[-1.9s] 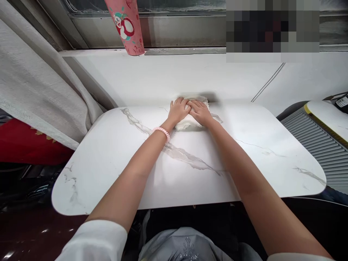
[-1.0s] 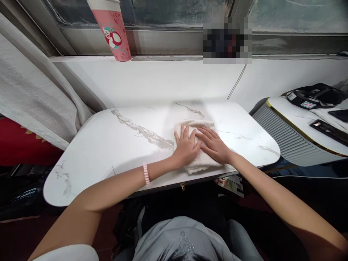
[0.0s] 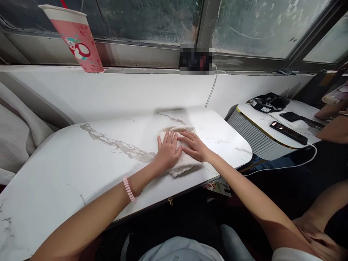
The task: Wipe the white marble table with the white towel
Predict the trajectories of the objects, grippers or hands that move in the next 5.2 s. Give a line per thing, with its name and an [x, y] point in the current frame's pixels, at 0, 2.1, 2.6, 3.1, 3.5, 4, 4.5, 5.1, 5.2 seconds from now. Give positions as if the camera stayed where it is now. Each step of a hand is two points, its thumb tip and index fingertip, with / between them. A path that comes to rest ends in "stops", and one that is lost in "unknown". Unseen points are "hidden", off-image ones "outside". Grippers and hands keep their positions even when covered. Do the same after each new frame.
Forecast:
white towel: [180, 151] [177, 148] [177, 148] [177, 148] [177, 148] [178, 167] [169, 141] [176, 123] [181, 129]

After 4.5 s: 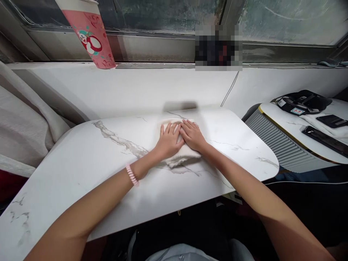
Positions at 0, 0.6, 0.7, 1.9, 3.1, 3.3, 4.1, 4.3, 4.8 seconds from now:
white towel: [181, 144] [188, 123] [194, 131] [210, 124] [253, 158] [254, 158] [214, 116] [214, 118] [224, 156]
left hand: [184, 138]/[180, 126] [194, 120]/[190, 112] [199, 127]/[193, 117] [217, 120]/[213, 113] [264, 157]/[253, 139] [266, 157]/[256, 139] [220, 113]/[217, 107] [220, 116]/[216, 109] [230, 153]/[223, 137]
right hand: [181, 130]/[178, 125] [192, 115]/[189, 110] [196, 121]/[192, 116] [213, 117]/[210, 111] [259, 150]/[250, 138] [262, 150]/[253, 139] [218, 111]/[215, 106] [219, 113]/[215, 108] [227, 147]/[222, 134]

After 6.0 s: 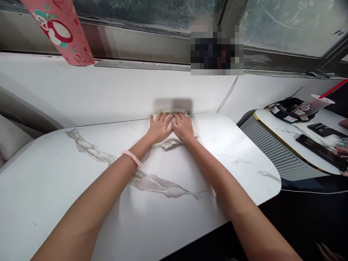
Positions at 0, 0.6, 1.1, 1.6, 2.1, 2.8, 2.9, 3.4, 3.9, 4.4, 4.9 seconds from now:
white towel: [173, 129] [174, 138] [170, 210] [128, 184] [129, 137] [119, 164] [113, 188] outside [55, 164] [64, 144] [11, 213]
left hand: [174, 126]/[174, 117] [176, 134]/[174, 125] [175, 205]/[175, 175] [130, 181]/[136, 158] [125, 127]/[131, 121] [114, 157]/[122, 143] [107, 178]/[118, 159] [45, 248]/[67, 205] [50, 156]/[67, 142] [55, 139]/[68, 128] [0, 204]/[25, 177]
right hand: [175, 122]/[173, 116] [176, 130]/[175, 122] [172, 199]/[174, 172] [125, 177]/[136, 155] [128, 129]/[131, 122] [118, 159]/[123, 143] [111, 182]/[118, 159] outside/[60, 213] [41, 164]/[59, 145] [49, 145]/[62, 131] outside/[16, 183]

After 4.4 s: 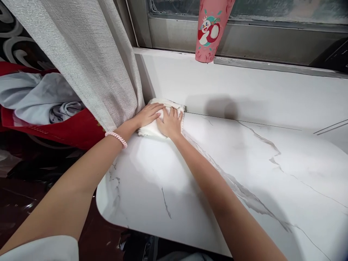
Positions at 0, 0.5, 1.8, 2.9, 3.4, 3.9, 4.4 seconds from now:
white towel: [162, 119] [143, 154] [184, 123] [214, 210] [221, 136] [225, 133] [242, 185]
left hand: [160, 114]/[165, 108] [142, 147]/[148, 135] [184, 116]/[187, 110] [217, 197]/[221, 173] [225, 130]/[226, 122] [230, 125]/[230, 118] [248, 176]/[243, 157]
right hand: [158, 117]/[164, 109] [141, 155]/[147, 137] [183, 120]/[185, 112] [218, 211]/[214, 180] [225, 136]/[223, 124] [229, 129]/[228, 119] [246, 185]/[243, 162]

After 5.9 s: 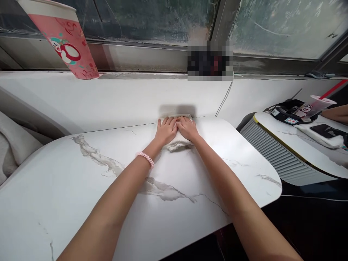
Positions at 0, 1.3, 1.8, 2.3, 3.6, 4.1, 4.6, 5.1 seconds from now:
white towel: [178, 134] [206, 198] [200, 151] [195, 130] [235, 169] [214, 130] [216, 127] [245, 156]
left hand: [176, 125]/[178, 118] [213, 195]/[204, 171] [203, 147]/[198, 136] [197, 124]/[194, 118] [240, 162]/[228, 146] [219, 125]/[214, 118] [222, 124]/[216, 116] [250, 153]/[239, 139]
right hand: [178, 122]/[175, 122] [214, 189]/[204, 173] [204, 144]/[197, 139] [199, 122]/[194, 121] [235, 153]/[227, 149] [216, 122]/[212, 121] [221, 121]/[215, 118] [248, 147]/[239, 141]

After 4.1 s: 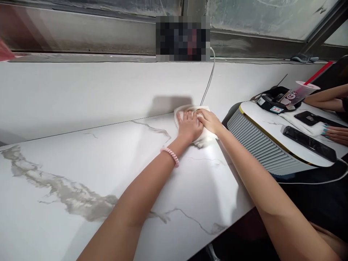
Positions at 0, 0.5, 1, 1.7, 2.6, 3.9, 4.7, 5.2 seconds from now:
white towel: [196, 126] [199, 123] [229, 154] [218, 176] [176, 127] [150, 227] [137, 136] [136, 137]
left hand: [200, 121]/[195, 112] [204, 118]/[198, 110] [234, 151]/[223, 135] [220, 173]/[212, 152] [175, 120]/[175, 112] [148, 220]/[149, 185] [133, 129]/[136, 119] [132, 131]/[132, 121]
right hand: [198, 117]/[194, 115] [204, 115]/[198, 112] [232, 144]/[222, 137] [220, 165]/[213, 154] [177, 117]/[173, 115] [146, 211]/[149, 185] [135, 125]/[135, 122] [132, 127]/[131, 123]

